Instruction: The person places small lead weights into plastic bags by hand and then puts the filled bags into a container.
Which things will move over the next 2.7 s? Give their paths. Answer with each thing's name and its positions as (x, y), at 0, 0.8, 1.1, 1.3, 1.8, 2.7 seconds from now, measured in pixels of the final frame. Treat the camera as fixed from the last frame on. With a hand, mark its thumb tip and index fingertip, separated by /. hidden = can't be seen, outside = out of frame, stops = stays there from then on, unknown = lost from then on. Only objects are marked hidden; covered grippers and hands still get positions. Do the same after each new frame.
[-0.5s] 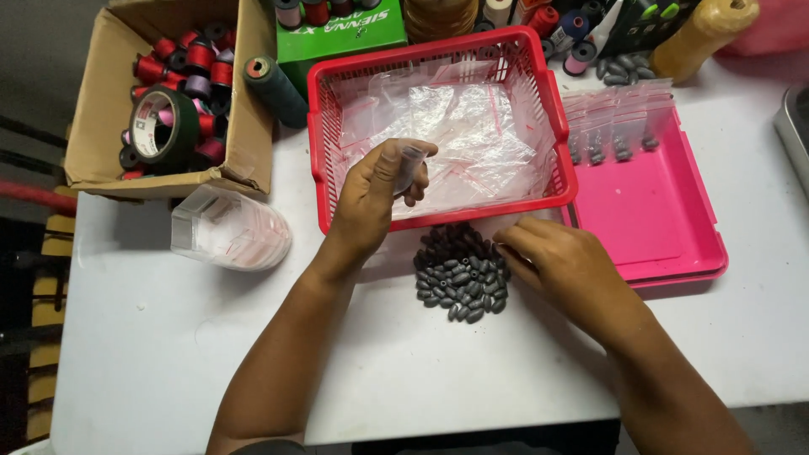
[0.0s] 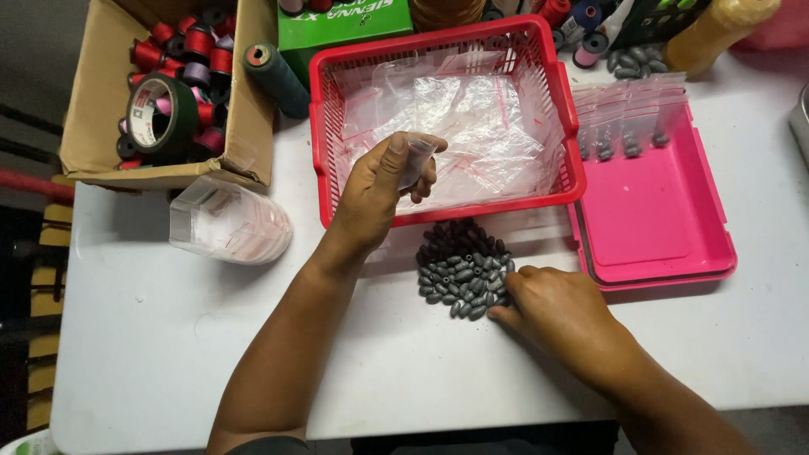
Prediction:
small clear zip bag: (416, 164) (414, 165) (426, 174) (458, 171) (472, 171) (486, 162)
small gray oval lead weight: hidden hidden (516, 268) (532, 196) (497, 151) hidden
left hand: (396, 138)/(438, 145) (398, 140)/(443, 158) (412, 146)/(460, 168) (447, 136)/(494, 171) (460, 140)/(495, 174) (502, 193)/(503, 173)
right hand: (501, 312)/(518, 299) (512, 302)/(520, 302) (524, 284)/(522, 270) (536, 217)/(532, 197) (508, 161)/(499, 147) (508, 162)/(499, 155)

